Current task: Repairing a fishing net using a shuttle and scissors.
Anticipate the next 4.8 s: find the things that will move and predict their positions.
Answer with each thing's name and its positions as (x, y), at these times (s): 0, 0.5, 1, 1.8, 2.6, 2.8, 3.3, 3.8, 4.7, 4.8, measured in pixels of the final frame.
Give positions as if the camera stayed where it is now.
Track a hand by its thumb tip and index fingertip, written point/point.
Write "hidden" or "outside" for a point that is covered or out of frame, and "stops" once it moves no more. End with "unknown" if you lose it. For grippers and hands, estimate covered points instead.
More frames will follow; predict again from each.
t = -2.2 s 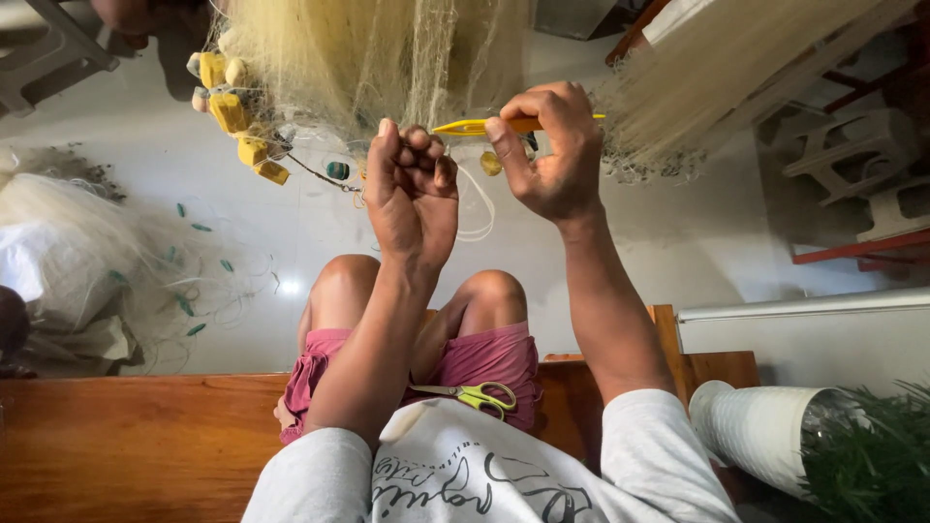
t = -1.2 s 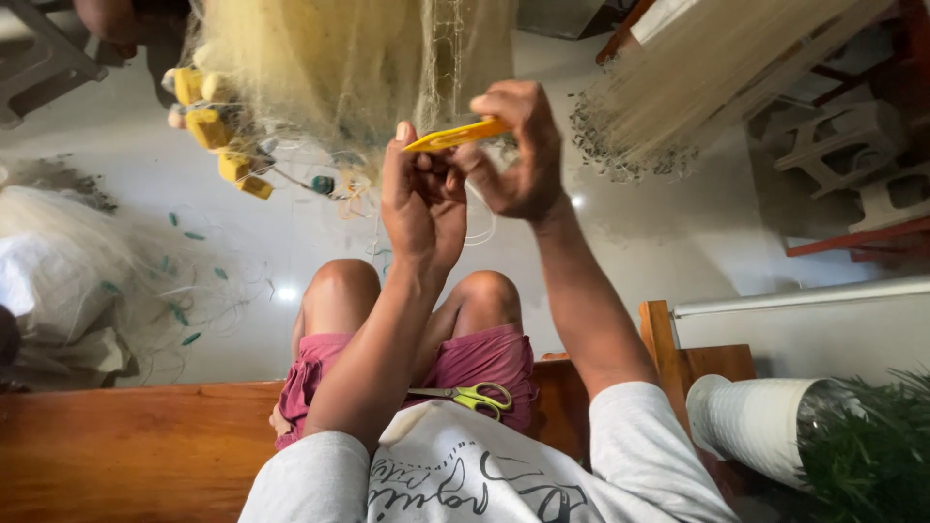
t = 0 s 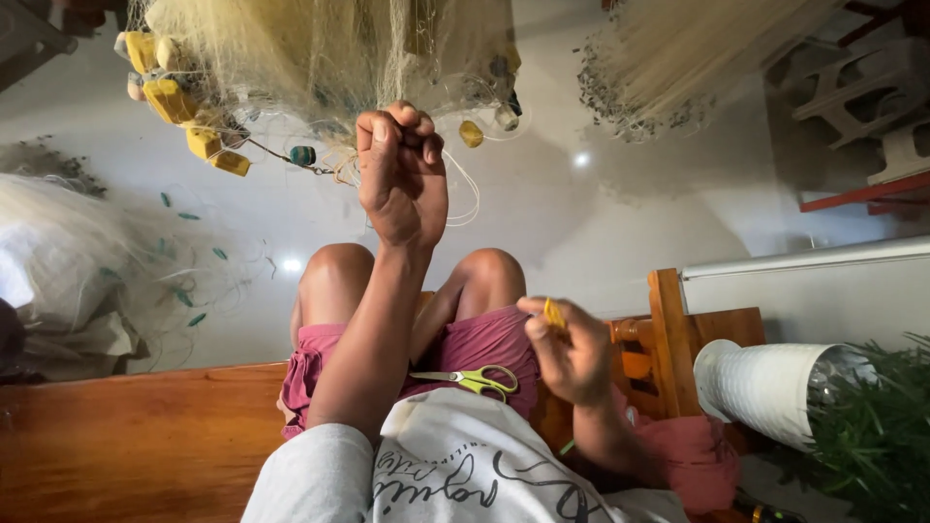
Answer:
yellow netting shuttle: (554, 315) (549, 378) (517, 202) (423, 141) (837, 190) (882, 231) (643, 267) (617, 370) (533, 89) (486, 109)
fishing net with yellow floats: (323, 67) (333, 65) (309, 72) (288, 61) (306, 59) (317, 63) (331, 73) (325, 82) (317, 53) (318, 49)
left hand: (381, 125)/(387, 139) (409, 151)/(390, 154) (379, 159)/(391, 166) (388, 134)/(407, 151) (406, 111)/(421, 128) (398, 121)/(411, 132) (414, 129)/(406, 138) (433, 130)/(403, 156) (391, 117)/(408, 149) (417, 118)/(422, 149)
right hand: (534, 323)/(522, 310) (469, 370)/(464, 367) (567, 250)/(533, 169) (436, 175)/(441, 102) (902, 221)/outside (787, 233)/(799, 262) (626, 285)/(628, 264) (540, 358)/(524, 365) (498, 97)/(516, 65) (490, 141)/(517, 46)

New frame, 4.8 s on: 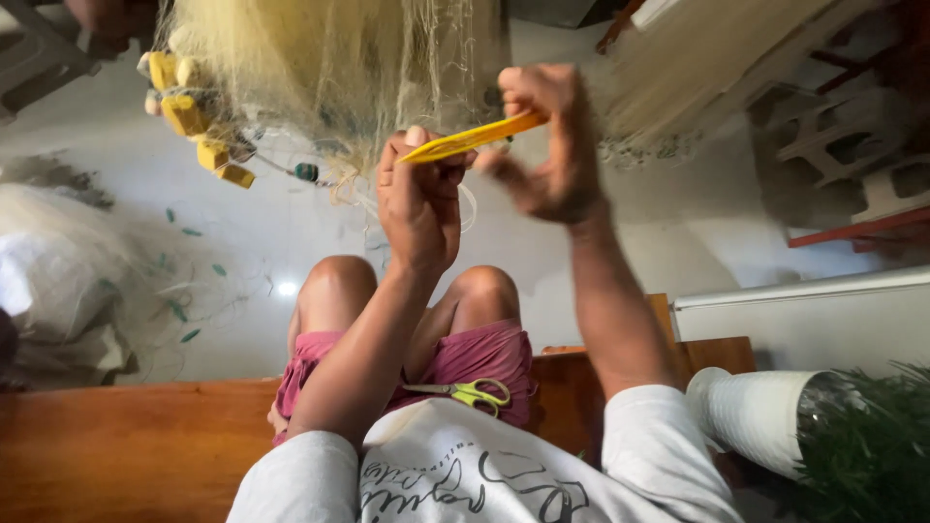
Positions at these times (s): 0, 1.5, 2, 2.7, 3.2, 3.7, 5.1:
yellow netting shuttle: (480, 135) (692, 323) (438, 214) (402, 175) (404, 182) (404, 192) (366, 219)
green-handled scissors: (464, 392) (464, 392) (464, 392) (466, 391) (572, 273) (522, 161) (449, 164)
fishing net with yellow floats: (331, 80) (335, 87) (319, 84) (335, 60) (340, 58) (342, 69) (312, 75)
left hand: (417, 142)/(422, 170) (456, 179)/(440, 179) (457, 195)/(445, 184) (405, 138)/(401, 140) (414, 143)/(402, 141) (419, 155)/(398, 156) (402, 189)/(361, 192)
right hand: (483, 163)/(507, 82) (602, 320)/(617, 317) (467, 254)/(459, 221) (485, 418)/(479, 379) (575, 285)/(571, 287) (474, 164)/(511, 130) (488, 148)/(470, 116)

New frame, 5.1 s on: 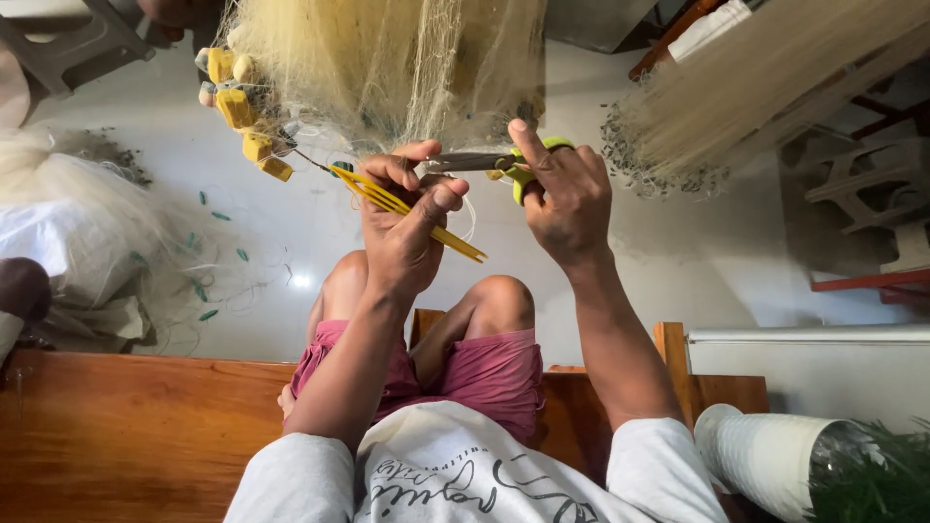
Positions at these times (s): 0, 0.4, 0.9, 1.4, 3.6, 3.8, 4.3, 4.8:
yellow netting shuttle: (408, 212) (416, 211) (365, 190) (292, 174) (399, 194) (357, 195) (212, 143) (306, 131)
green-handled scissors: (503, 163) (511, 160) (535, 278) (475, 409) (484, 404) stops
fishing net with yellow floats: (378, 73) (387, 70) (413, 65) (409, 63) (468, 58) (455, 54) (431, 57) (413, 53)
white and green cord: (468, 218) (468, 218) (468, 218) (468, 218) (468, 218) (468, 218) (468, 218) (626, 152)
left hand: (446, 187)/(407, 186) (460, 186)/(420, 184) (392, 154)/(355, 158) (304, 155)/(268, 154) (441, 182)/(414, 182) (403, 184)/(381, 183) (272, 104)/(246, 104) (334, 95)/(332, 90)
right hand: (529, 158)/(517, 125) (535, 156)/(528, 121) (546, 299)/(540, 262) (502, 410)/(482, 394) outside/(723, 5) (525, 17)/outside outside outside/(796, 38)

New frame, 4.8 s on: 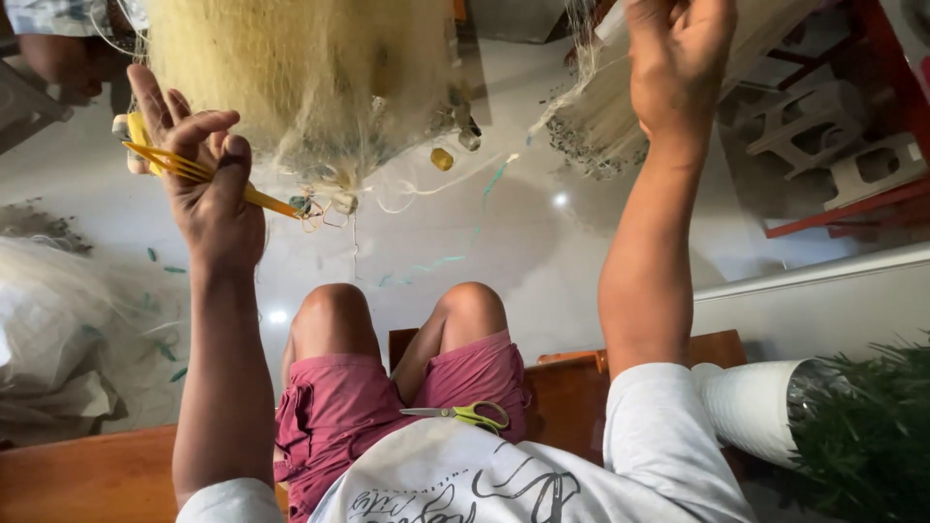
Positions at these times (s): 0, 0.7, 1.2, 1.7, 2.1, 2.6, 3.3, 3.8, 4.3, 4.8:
yellow netting shuttle: (214, 180) (186, 221) (134, 216) (272, 217) (369, 218) (430, 124) (386, 154) (391, 150) (429, 199) (443, 228)
fishing net with yellow floats: (305, 87) (322, 101) (330, 103) (315, 102) (305, 113) (295, 107) (321, 109) (329, 112) (327, 120) (326, 122)
white and green cord: (501, 167) (515, 145) (493, 173) (517, 210) (496, 245) (504, 238) (512, 198) (477, 221) (476, 250) (480, 208)
left hand: (238, 139)/(232, 135) (213, 177)/(216, 166) (171, 166)/(158, 179) unknown
right hand: outside/(671, 21) (655, 13)/(674, 10) (503, 153)/(505, 142) (518, 183)/(506, 176) (498, 208)/(472, 198) (495, 212)/(501, 223) (567, 148)/(545, 151) (513, 201)/(503, 171) (502, 211)/(494, 214) (495, 194)/(491, 178)

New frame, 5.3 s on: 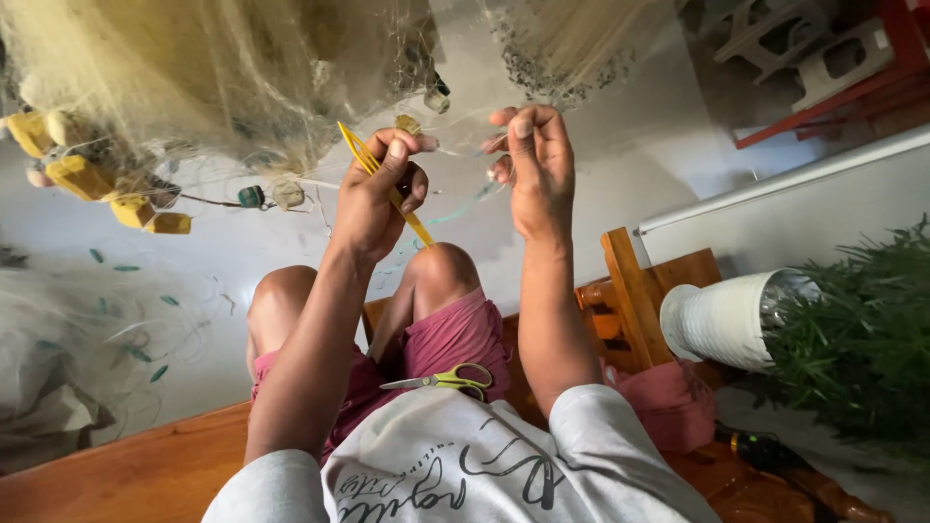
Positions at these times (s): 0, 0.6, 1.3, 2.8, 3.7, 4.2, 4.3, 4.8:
yellow netting shuttle: (387, 185) (385, 189) (377, 178) (471, 203) (337, 190) (360, 252) (359, 249) (331, 249)
fishing net with yellow floats: (221, 94) (232, 93) (232, 77) (239, 86) (247, 71) (240, 77) stops
white and green cord: (472, 163) (450, 183) (476, 189) (657, 201) (769, 142) (675, 155) (665, 164) (636, 173)
left hand: (399, 142)/(413, 147) (391, 139)/(396, 156) (395, 134)/(416, 142) (499, 209)/(515, 187) (380, 178)/(363, 183) (394, 243)/(384, 235) (393, 242)/(382, 234) (377, 235)/(352, 234)
right hand: (522, 119)/(520, 125) (504, 141)/(502, 136) (497, 185)/(486, 191) (760, 194)/(683, 164) (841, 186)/(883, 190) (731, 226)/(683, 226) (714, 236)/(667, 234) (671, 243)/(685, 243)

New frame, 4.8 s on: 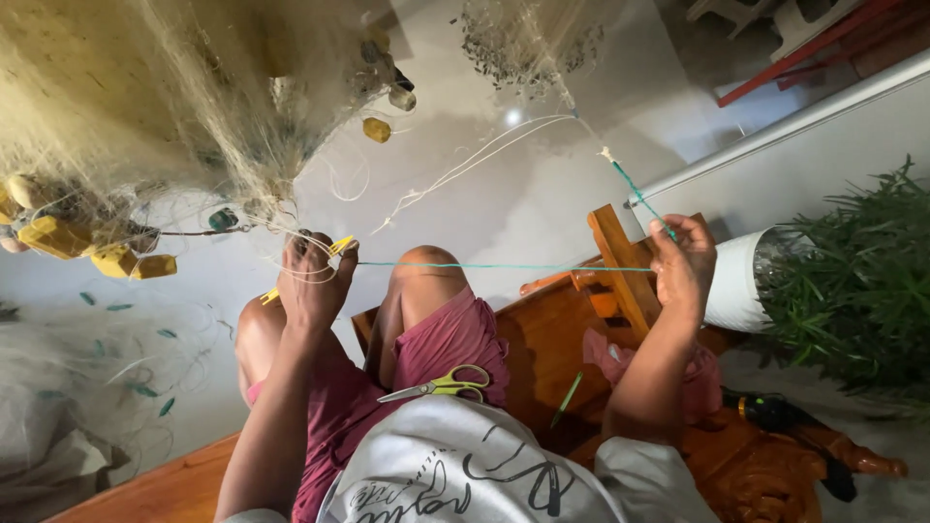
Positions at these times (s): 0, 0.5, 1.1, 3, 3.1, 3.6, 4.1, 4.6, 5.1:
yellow netting shuttle: (308, 270) (266, 274) (300, 287) (304, 309) (351, 311) (380, 308) (373, 247) (325, 318) (230, 355)
fishing net with yellow floats: (182, 109) (179, 114) (153, 114) (197, 113) stops
white and green cord: (606, 154) (616, 153) (599, 98) (455, 241) (424, 220) (495, 166) (537, 151) (556, 129) (477, 173)
left hand: (353, 250)/(328, 252) (306, 243)/(283, 242) (340, 266)/(328, 259) (332, 309)/(348, 289) (386, 300)/(384, 296) (418, 279)/(418, 269) (368, 206)/(386, 193) (288, 296)/(310, 281) (175, 344)/(196, 325)
right hand: (651, 221)/(665, 218) (698, 200)/(716, 198) (644, 193)/(684, 166) (662, 285)/(665, 275) (593, 278)/(592, 263) (538, 205)/(516, 209) (606, 206)/(577, 198) (614, 187)/(594, 187) (600, 185)/(572, 195)

